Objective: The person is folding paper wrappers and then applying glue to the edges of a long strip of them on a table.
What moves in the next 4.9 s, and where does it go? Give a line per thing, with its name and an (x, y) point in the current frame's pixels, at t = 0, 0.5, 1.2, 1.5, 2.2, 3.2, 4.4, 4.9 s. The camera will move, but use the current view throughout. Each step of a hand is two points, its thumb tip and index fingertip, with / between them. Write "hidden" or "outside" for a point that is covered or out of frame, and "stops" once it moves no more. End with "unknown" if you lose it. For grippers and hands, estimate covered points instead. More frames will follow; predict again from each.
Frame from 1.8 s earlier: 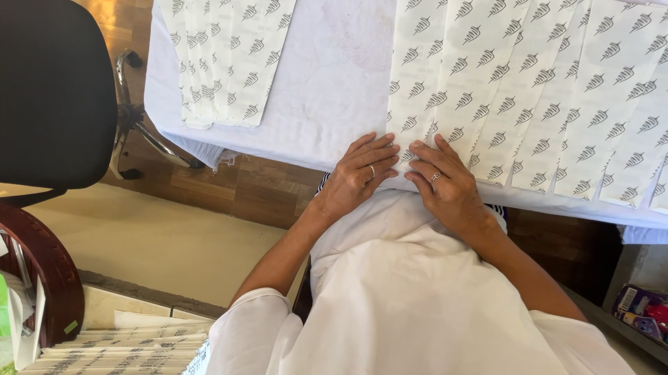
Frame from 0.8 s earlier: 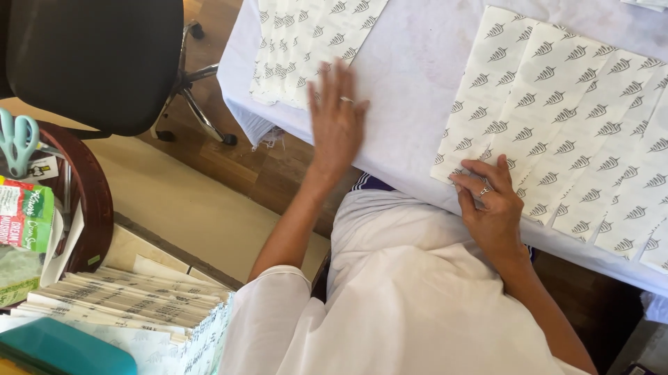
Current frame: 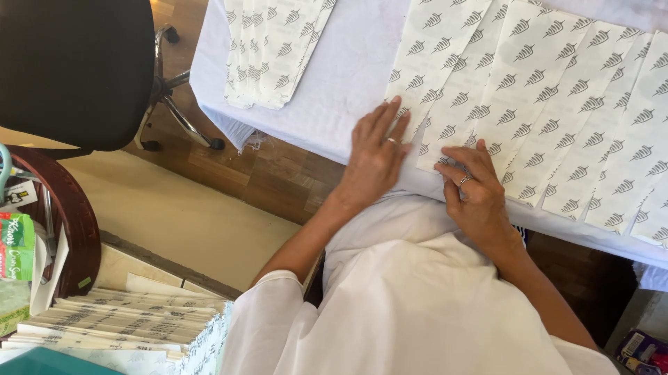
leaf-print paper wrapper: (430, 57) (433, 69) (431, 75) (431, 69) stops
leaf-print paper wrapper: (292, 50) (292, 50) (292, 50) (292, 50) (370, 43) (379, 58) (359, 64) (359, 64)
leaf-print paper wrapper: hidden hidden hidden hidden (304, 43) (304, 43) (304, 26) (265, 8)
left hand: (413, 145)/(409, 113) (387, 160)/(393, 144) (393, 149)/(393, 146) (383, 150)/(391, 144) (385, 139)/(381, 111) (356, 148)/(359, 132) (313, 84)/(289, 56) (266, 56)/(252, 40)
right hand: (448, 172)/(438, 167) (394, 163)/(398, 151) (402, 159)/(408, 161) (404, 160)/(408, 159) (404, 161)/(402, 148) (362, 153)/(364, 134) (369, 142)/(368, 145) (368, 141)/(368, 143)

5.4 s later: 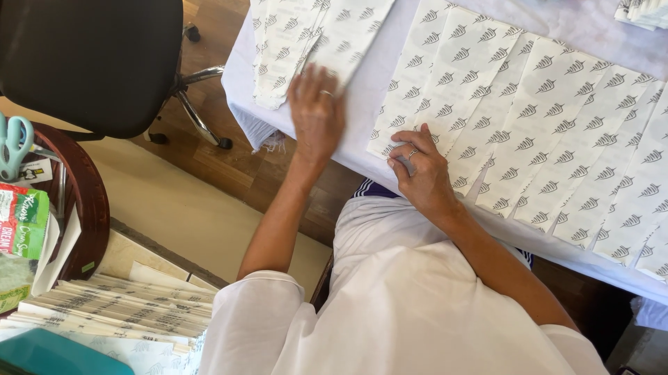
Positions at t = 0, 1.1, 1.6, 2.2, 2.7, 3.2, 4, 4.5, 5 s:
leaf-print paper wrapper: (350, 40) (375, 68) (374, 70) (374, 71) (382, 70) stops
leaf-print paper wrapper: hidden hidden hidden (283, 57) (290, 29) (300, 35) (343, 55) (348, 45) (345, 52)
left hand: (336, 87)/(336, 80) (340, 145)/(342, 128) (339, 139)/(339, 135) (325, 130)/(337, 125) (288, 76)/(268, 56) (300, 75)/(295, 62) (328, 112)/(339, 93) (315, 130)/(317, 113) (312, 131)/(310, 121)
right hand: (396, 155)/(392, 158) (345, 153)/(350, 138) (349, 145)/(353, 144) (353, 144)/(354, 138) (358, 140)/(354, 123) (358, 140)/(352, 125) (357, 143)/(352, 125) (316, 137)/(320, 121) (314, 138)/(318, 130)

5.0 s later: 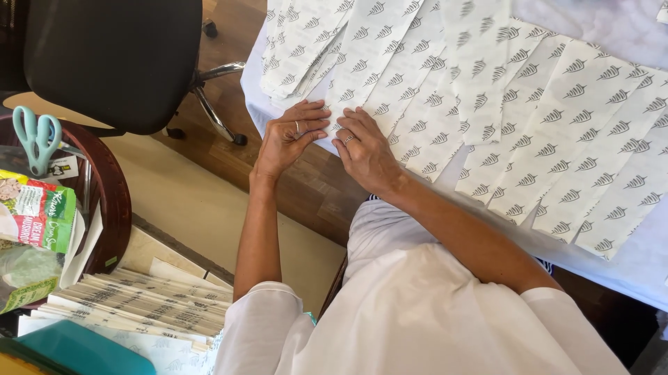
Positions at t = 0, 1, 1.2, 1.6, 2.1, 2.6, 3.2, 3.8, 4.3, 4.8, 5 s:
leaf-print paper wrapper: (478, 63) (478, 63) (478, 63) (498, 63) (658, 148) outside outside outside stops
left hand: (332, 135)/(330, 125) (323, 122)/(337, 118) (322, 123)/(338, 117) (475, 169)/(493, 171) (500, 190)/(515, 180) (525, 195)/(535, 181) (616, 244)/(629, 233) (632, 265)/(654, 258) (640, 269)/(667, 261) (665, 268)/outside outside
right hand: (333, 141)/(338, 133) (349, 130)/(350, 122) (439, 127)/(440, 119) (502, 143)/(504, 143) (647, 232)/(647, 236) outside (660, 279)/outside outside outside outside outside

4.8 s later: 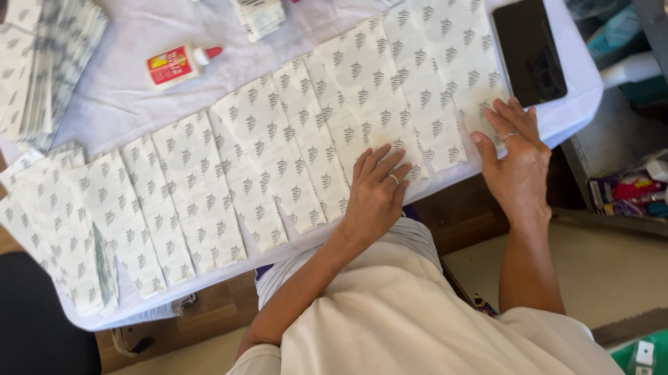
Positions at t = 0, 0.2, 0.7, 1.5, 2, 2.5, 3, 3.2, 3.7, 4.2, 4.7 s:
white glue bottle with red nozzle: (177, 66) (177, 66) (185, 67) (561, 115) (626, 143) (595, 144) (574, 144) (552, 149) (550, 149) (591, 150) (550, 150)
left hand: (403, 178)/(409, 166) (337, 120)/(327, 105) (174, 92)/(178, 66) (493, 148)/(491, 97) (490, 139)/(487, 134) (489, 153)/(478, 138) (481, 168)/(476, 139) (481, 167)/(478, 137) (481, 167)/(476, 137) (490, 151)/(479, 138) (476, 139)/(479, 137)
right hand: (476, 133)/(489, 113) (460, 132)/(465, 112) (463, 145)/(465, 130) (592, 139)/(606, 107) (627, 144)/(665, 144) (595, 144)/(636, 146) (569, 142)/(611, 143) (544, 149)/(586, 148) (542, 148)/(581, 148) (591, 147)/(631, 154) (544, 149)/(584, 148)

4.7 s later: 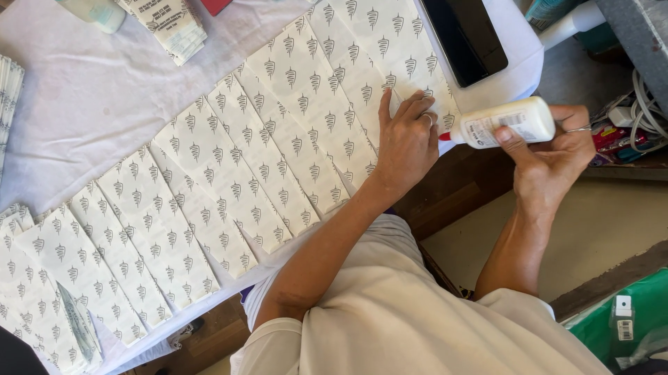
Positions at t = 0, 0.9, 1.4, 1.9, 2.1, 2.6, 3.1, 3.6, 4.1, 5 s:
white glue bottle with red nozzle: (502, 125) (543, 119) (469, 137) (467, 137) (474, 138) (464, 139) (461, 138) (426, 155) (397, 171) (425, 158)
left hand: (431, 123)/(434, 121) (409, 127)/(414, 118) (403, 166)/(393, 146) (405, 168)/(391, 147) (396, 156)/(393, 147) (374, 153)/(391, 144) (374, 152)/(391, 146) (367, 188)/(359, 175) (371, 196)/(359, 173) (343, 177)/(357, 173)
right hand: (496, 126)/(536, 119) (545, 115)/(582, 119) (465, 139)/(501, 123) (460, 139)/(495, 127) (468, 141)/(506, 127) (457, 140)/(492, 126) (457, 140)/(492, 125) (425, 160)/(451, 137) (395, 179)/(414, 154) (423, 163)/(449, 143)

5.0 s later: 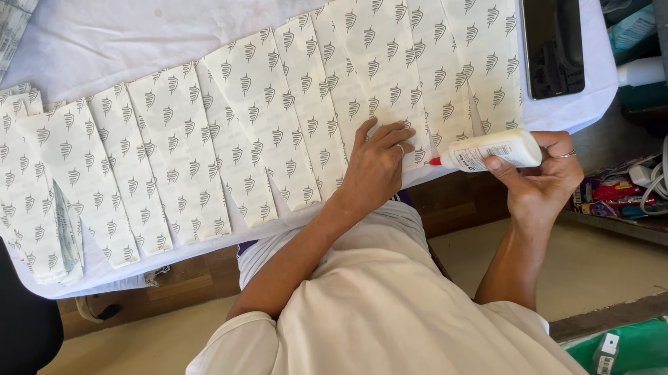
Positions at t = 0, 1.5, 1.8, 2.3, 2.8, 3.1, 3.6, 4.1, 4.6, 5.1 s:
white glue bottle with red nozzle: (491, 152) (407, 169) (433, 163) (419, 166) (409, 170) (438, 162) (435, 162) (403, 168) (363, 180) (391, 176)
left hand: (395, 150)/(410, 150) (372, 192)/(373, 163) (372, 193)/(373, 164) (375, 191)/(373, 163) (354, 168)/(373, 162) (350, 169)/(373, 162) (358, 168)/(372, 163) (330, 188)/(330, 182) (332, 207)/(325, 185) (332, 193)/(324, 189)
right hand: (487, 156)/(520, 143) (407, 176)/(426, 154) (431, 171)/(454, 149) (417, 175)/(440, 152) (406, 175)/(430, 155) (436, 167)/(465, 149) (434, 170)/(462, 147) (405, 174)/(432, 150) (363, 188)/(380, 164) (389, 183)/(411, 159)

